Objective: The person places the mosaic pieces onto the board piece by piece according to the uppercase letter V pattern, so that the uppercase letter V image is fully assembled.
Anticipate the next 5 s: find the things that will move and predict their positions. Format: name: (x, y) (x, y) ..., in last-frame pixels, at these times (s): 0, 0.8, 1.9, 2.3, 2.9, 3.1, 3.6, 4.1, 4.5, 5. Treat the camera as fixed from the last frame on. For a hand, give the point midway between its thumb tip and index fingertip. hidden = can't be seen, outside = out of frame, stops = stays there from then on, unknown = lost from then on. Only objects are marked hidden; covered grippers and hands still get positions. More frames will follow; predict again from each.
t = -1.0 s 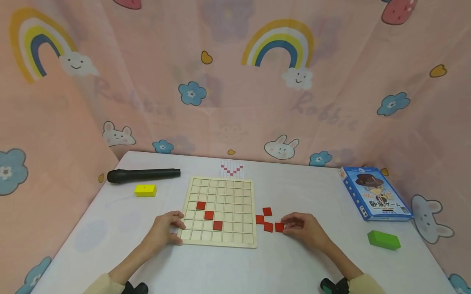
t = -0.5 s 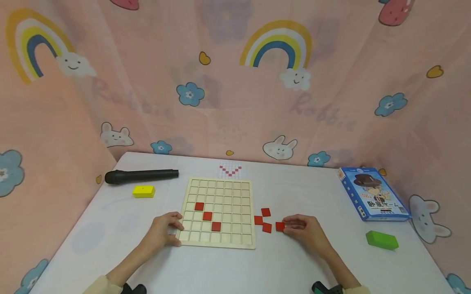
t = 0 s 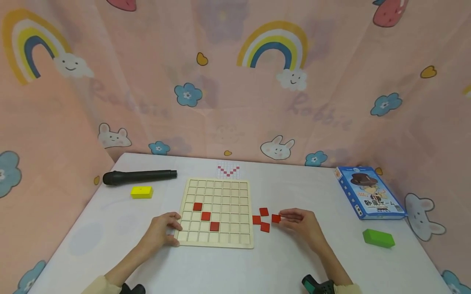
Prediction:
red square mosaic tile: (276, 219) (261, 212) (229, 198) (216, 194) (198, 197) (194, 198) (190, 198) stops
right hand: (286, 215) (270, 208) (240, 196) (227, 192) (207, 194) (204, 195) (201, 193) (215, 190) (251, 194) (271, 208)

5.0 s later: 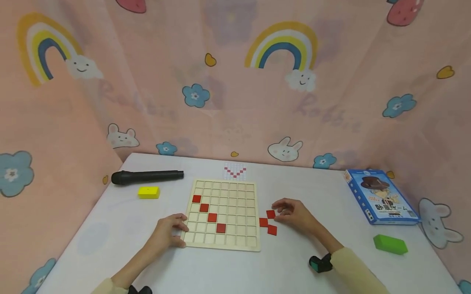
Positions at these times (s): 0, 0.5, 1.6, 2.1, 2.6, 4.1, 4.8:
red square mosaic tile: (271, 214) (272, 212) (277, 217) (268, 219) (256, 220) (234, 218) (232, 219)
right hand: (279, 210) (281, 209) (288, 214) (279, 217) (265, 217) (244, 216) (258, 214)

